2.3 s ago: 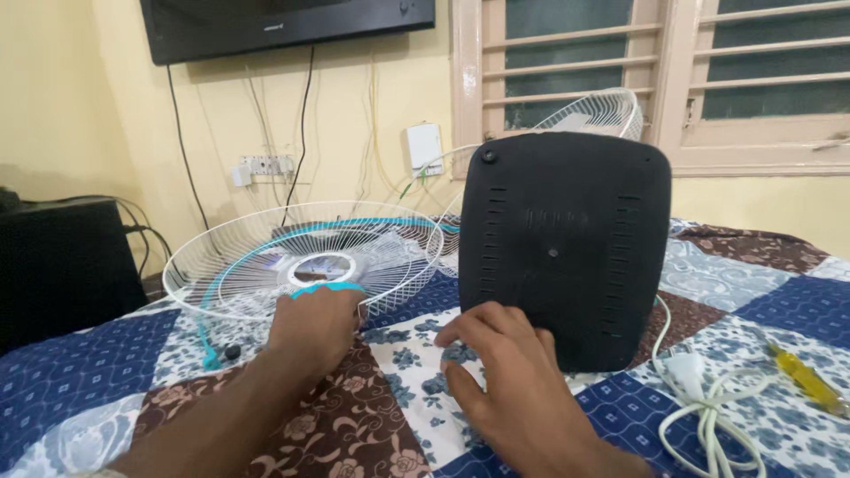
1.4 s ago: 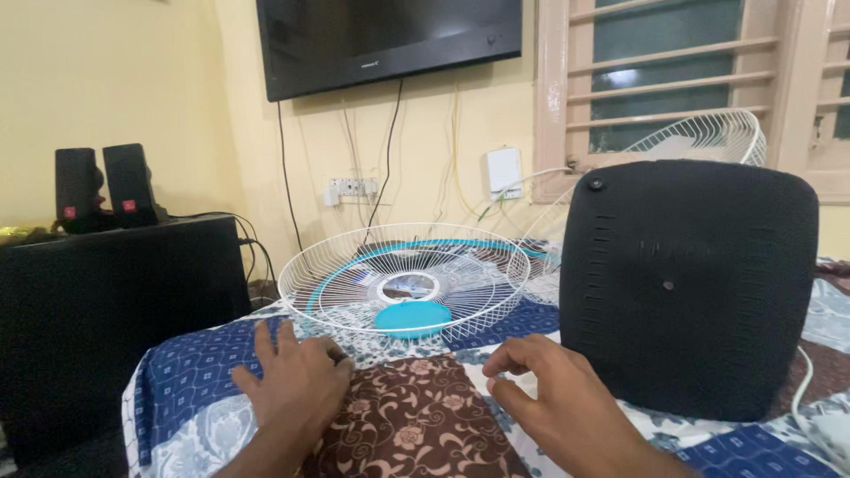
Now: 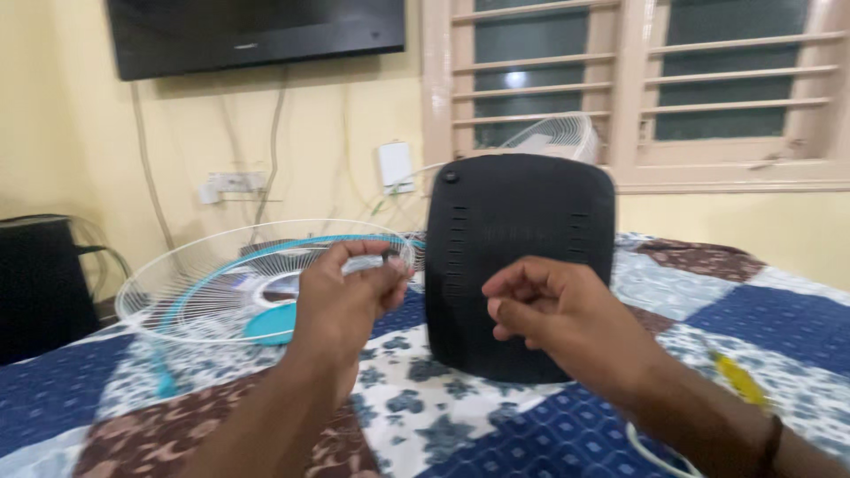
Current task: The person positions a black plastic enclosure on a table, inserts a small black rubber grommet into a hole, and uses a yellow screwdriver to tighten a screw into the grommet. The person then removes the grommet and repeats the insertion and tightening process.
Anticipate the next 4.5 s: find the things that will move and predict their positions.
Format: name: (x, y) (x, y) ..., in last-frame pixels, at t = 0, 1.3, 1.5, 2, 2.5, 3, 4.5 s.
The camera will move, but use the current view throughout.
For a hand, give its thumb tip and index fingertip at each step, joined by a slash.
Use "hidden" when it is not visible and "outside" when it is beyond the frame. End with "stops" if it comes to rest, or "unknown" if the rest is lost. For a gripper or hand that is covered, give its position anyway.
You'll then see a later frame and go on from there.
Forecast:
small black rubber grommet: (389, 255) (520, 243) (500, 245) (455, 201) (527, 203) (531, 242) (554, 207)
left hand: (397, 264)/(387, 254) (522, 246)/(511, 244) (506, 248)/(494, 243) (450, 209)/(446, 201) (524, 213)/(524, 198) (523, 257)/(522, 242) (552, 217)/(548, 202)
right hand: (490, 303)/(489, 299) (549, 253)/(539, 257) (588, 250)/(583, 263) (627, 217)/(643, 196) (545, 212)/(528, 225) (552, 244)/(536, 254) (568, 211)/(562, 216)

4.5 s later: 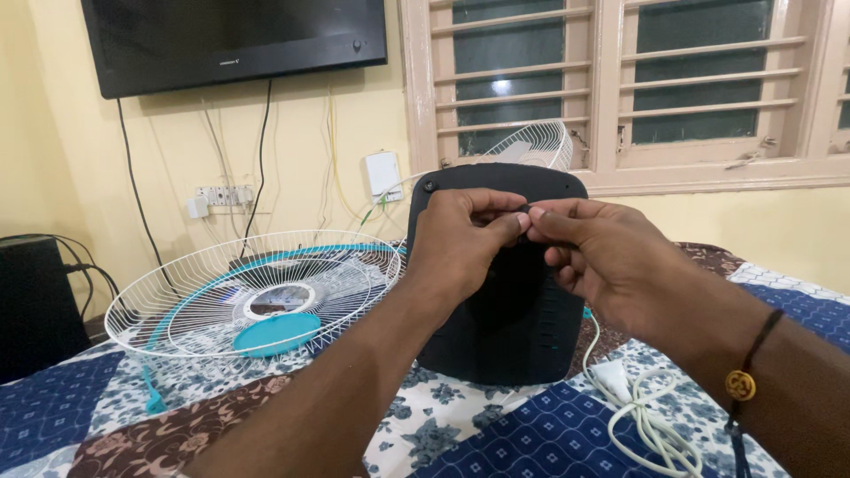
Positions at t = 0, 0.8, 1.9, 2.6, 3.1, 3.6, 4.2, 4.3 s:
small black rubber grommet: (523, 210) (515, 223) (483, 246) (441, 154) (485, 197) (515, 164) (498, 199) (497, 197)
tiny metal screw: hidden (541, 215) hidden hidden hidden (554, 164) (535, 168) (533, 165)
left hand: (522, 219)/(519, 205) (517, 233)/(513, 203) (492, 251)/(483, 237) (449, 168)/(442, 146) (491, 216)/(490, 186) (520, 181)/(517, 158) (496, 220)/(498, 190) (497, 218)/(496, 189)
right hand: (537, 213)/(532, 219) (553, 226)/(546, 227) (542, 256)/(544, 263) (591, 256)/(586, 255) (602, 234)/(596, 240) (564, 170)/(560, 168) (538, 180)/(540, 172) (538, 176)/(540, 167)

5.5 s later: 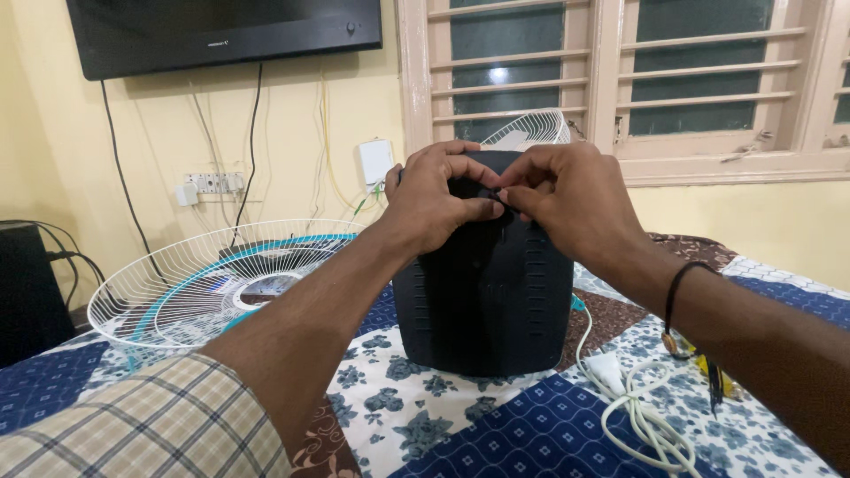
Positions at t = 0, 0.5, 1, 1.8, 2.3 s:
right hand: (512, 197)/(507, 188) (514, 199)/(509, 188) (513, 194)/(512, 193) (514, 196)/(521, 196) (532, 216)/(525, 185)

